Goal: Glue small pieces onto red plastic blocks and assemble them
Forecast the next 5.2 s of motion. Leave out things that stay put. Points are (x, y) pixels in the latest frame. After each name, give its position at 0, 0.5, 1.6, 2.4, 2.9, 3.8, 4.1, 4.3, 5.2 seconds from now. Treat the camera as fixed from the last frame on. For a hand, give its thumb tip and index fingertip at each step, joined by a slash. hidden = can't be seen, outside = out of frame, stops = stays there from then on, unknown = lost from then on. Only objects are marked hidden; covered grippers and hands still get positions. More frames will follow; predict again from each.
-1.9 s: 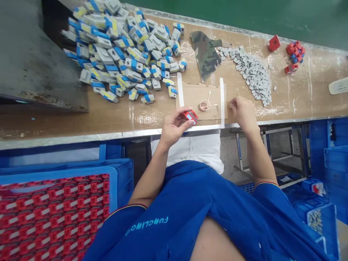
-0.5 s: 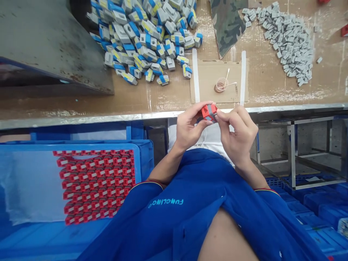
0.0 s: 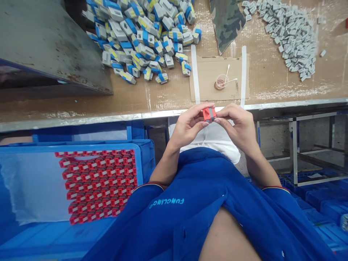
red plastic block: (209, 113) (216, 118) (205, 114) (203, 119) (214, 135) (209, 97) (208, 98) (209, 97) (214, 98)
left hand: (211, 125)/(214, 105) (216, 128)/(221, 111) (205, 124)/(213, 106) (203, 130)/(213, 113) (215, 148)/(222, 129) (212, 105)/(215, 90) (211, 107)/(213, 91) (211, 109)/(214, 91) (217, 108)/(220, 93)
right hand: (213, 118)/(214, 120) (218, 123)/(225, 131) (210, 122)/(212, 128) (209, 127)/(212, 134) (217, 143)/(225, 151) (230, 82)/(231, 74) (240, 80)/(243, 70) (221, 101)/(218, 95) (222, 95)/(224, 95)

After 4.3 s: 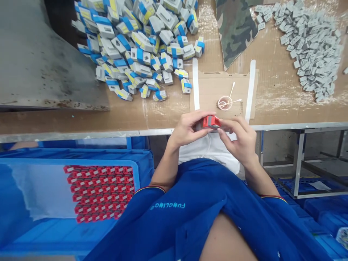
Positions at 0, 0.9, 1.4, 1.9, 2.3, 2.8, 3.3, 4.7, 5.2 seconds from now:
red plastic block: (210, 122) (217, 123) (217, 121) (216, 122) (216, 121) (216, 121) (216, 122) (167, 141) (173, 137)
cotton swab: (234, 102) (234, 102) (234, 98) (234, 103) (232, 117) (229, 119) (231, 121) (235, 99) (235, 99)
gray, blue and yellow toy head: (186, 86) (186, 86) (186, 86) (186, 86) (186, 86) (186, 86) (186, 86) (186, 79) (183, 132)
left hand: (213, 133)/(217, 115) (219, 133)/(223, 118) (219, 132)/(221, 115) (219, 131)/(221, 116) (218, 131)/(220, 115) (218, 131)/(221, 115) (219, 130)/(221, 116) (172, 151)/(168, 132) (175, 150)/(178, 125)
right hand: (223, 129)/(221, 123) (225, 122)/(227, 120) (238, 96)/(235, 98) (247, 98)/(248, 105) (244, 115)/(248, 119) (236, 118)/(240, 120) (235, 122)/(240, 127) (179, 81)/(183, 78) (182, 140)/(182, 119)

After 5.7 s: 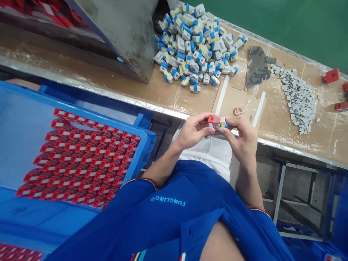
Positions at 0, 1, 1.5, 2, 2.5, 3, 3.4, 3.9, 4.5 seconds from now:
red plastic block: (214, 123) (228, 126) (221, 129) (216, 123) (213, 117) (208, 116) (220, 124) (232, 141) (227, 135)
gray, blue and yellow toy head: (222, 123) (232, 118) (227, 124) (222, 117) (220, 111) (214, 110) (226, 119) (240, 135) (233, 131)
left hand: (216, 131)/(217, 118) (227, 134)/(233, 112) (219, 118)/(225, 115) (210, 110)/(226, 113) (212, 111)/(226, 112) (207, 109)/(221, 111) (219, 119)/(225, 114) (228, 138)/(235, 129) unknown
right hand: (219, 128)/(223, 125) (226, 134)/(243, 113) (216, 127)/(232, 109) (209, 123)/(222, 104) (207, 116)/(216, 99) (201, 115)/(211, 99) (217, 125)/(224, 107) (224, 146)/(244, 126) (218, 137)/(233, 116)

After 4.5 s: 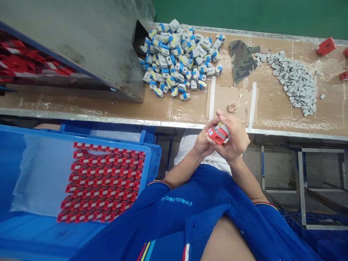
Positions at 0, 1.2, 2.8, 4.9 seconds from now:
red plastic block: (216, 136) (203, 121) (217, 143) outside
gray, blue and yellow toy head: (223, 130) (210, 114) (222, 133) outside
right hand: (209, 138)/(218, 116) (194, 123)/(201, 105) (206, 146)/(205, 126) (265, 106)/(263, 107)

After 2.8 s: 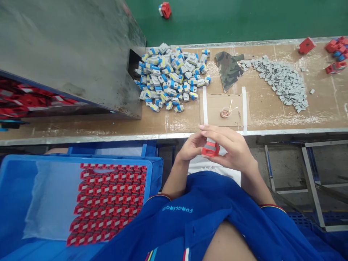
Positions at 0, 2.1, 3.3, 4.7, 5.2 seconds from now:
red plastic block: (210, 151) outside outside hidden hidden
gray, blue and yellow toy head: (212, 142) outside outside hidden hidden
red plastic block: hidden hidden (22, 101) (220, 127) (218, 126)
right hand: (201, 155)/(197, 136) (257, 107)/(256, 108) (260, 107)/(256, 106) (237, 116)/(239, 108) (228, 107)/(229, 105)

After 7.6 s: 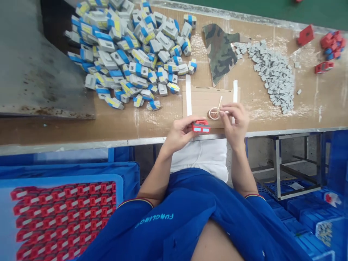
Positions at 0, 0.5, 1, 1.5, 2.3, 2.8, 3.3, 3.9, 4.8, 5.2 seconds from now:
small gray plastic piece: hidden (289, 113) (275, 116) (208, 128) (204, 127) hidden hidden hidden hidden hidden
left hand: (202, 132)/(205, 120) (203, 132)/(200, 111) (201, 133)/(200, 110) (205, 138)/(204, 122) (205, 134)/(205, 122) (206, 140)/(208, 122) (204, 138)/(207, 129) (206, 138)/(207, 127) (205, 143)/(209, 127) (207, 136)/(207, 121)
right hand: (220, 113)/(219, 110) (290, 108)/(286, 112) (272, 116)/(272, 116) (208, 129)/(209, 127) (206, 130)/(204, 135) (208, 133)/(208, 136) (205, 135)/(210, 141) (207, 136)/(210, 140) (208, 137)/(210, 142) (224, 113)/(227, 105)

